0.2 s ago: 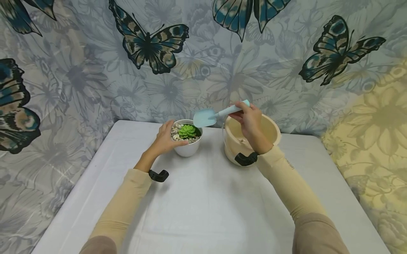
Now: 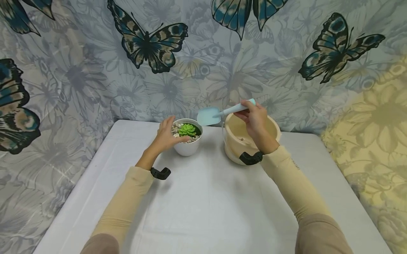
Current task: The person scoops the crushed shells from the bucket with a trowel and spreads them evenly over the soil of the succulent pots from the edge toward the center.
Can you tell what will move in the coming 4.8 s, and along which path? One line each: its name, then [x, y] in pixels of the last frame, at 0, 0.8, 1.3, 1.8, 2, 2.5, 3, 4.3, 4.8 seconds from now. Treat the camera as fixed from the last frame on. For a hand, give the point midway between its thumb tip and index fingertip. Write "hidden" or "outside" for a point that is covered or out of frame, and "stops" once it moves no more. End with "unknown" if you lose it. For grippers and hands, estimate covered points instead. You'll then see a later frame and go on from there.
light blue trowel: [224, 113] [245, 109] [260, 109] [265, 112] [264, 115] [260, 122] [257, 129] [244, 128] [245, 129]
left hand: [188, 125] [208, 121] [220, 120] [230, 124] [232, 126] [237, 129] stops
right hand: [248, 101] [272, 96] [287, 94] [289, 97] [285, 101] [273, 109] [262, 120] [247, 122] [252, 118]

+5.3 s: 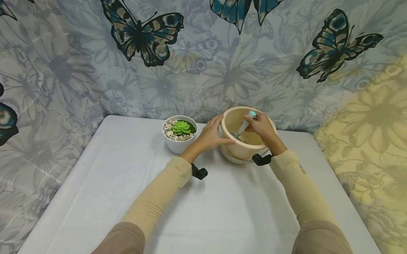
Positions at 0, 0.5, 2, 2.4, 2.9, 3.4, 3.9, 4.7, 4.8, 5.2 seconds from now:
light blue trowel: [242, 128] [242, 129] [253, 122] [258, 121] [262, 121] [262, 121] [262, 120] [261, 113] [260, 113] [251, 108]
scoop of crushed shells: hidden hidden [233, 127] [238, 125] [241, 123] [241, 124] [241, 123] [238, 118] [236, 117] [229, 112]
right hand: [251, 116] [252, 116] [278, 109] [285, 109] [290, 108] [291, 108] [291, 107] [290, 100] [288, 99] [281, 95]

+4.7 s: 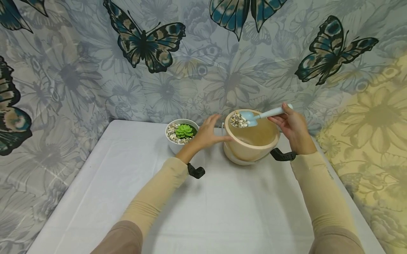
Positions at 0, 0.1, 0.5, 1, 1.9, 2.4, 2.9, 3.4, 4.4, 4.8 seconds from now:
light blue trowel: [261, 116] [259, 115] [251, 111] [239, 107] [222, 109] [215, 112] [207, 115] [203, 118] [200, 119] [199, 119]
scoop of crushed shells: [238, 121] [237, 120] [230, 115] [217, 111] [201, 113] [194, 116] [188, 119] [184, 123] stops
left hand: [232, 125] [230, 124] [223, 121] [209, 114] [192, 117] [186, 121] [184, 127] [182, 131] stops
right hand: [289, 102] [287, 102] [279, 97] [267, 93] [248, 96] [239, 100] [232, 103] [226, 106] [219, 106] [218, 107]

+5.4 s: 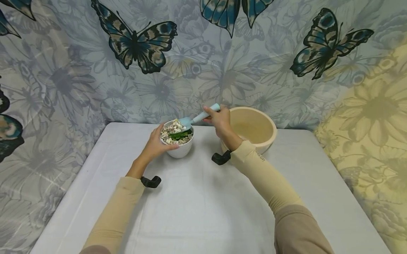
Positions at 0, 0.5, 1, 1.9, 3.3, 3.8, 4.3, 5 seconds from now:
right hand: [212, 107] [208, 109] [210, 108] [205, 108] [205, 109] [204, 112] stops

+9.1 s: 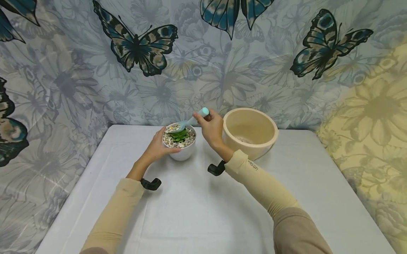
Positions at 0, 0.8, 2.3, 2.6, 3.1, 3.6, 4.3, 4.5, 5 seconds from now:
light blue trowel: [189, 122] [188, 122] [188, 121] [188, 121] [197, 115] [205, 117] [215, 116] [217, 116] [229, 113]
right hand: [201, 113] [200, 113] [198, 112] [198, 114] [208, 106] [221, 104] [232, 103] [236, 103] [251, 98]

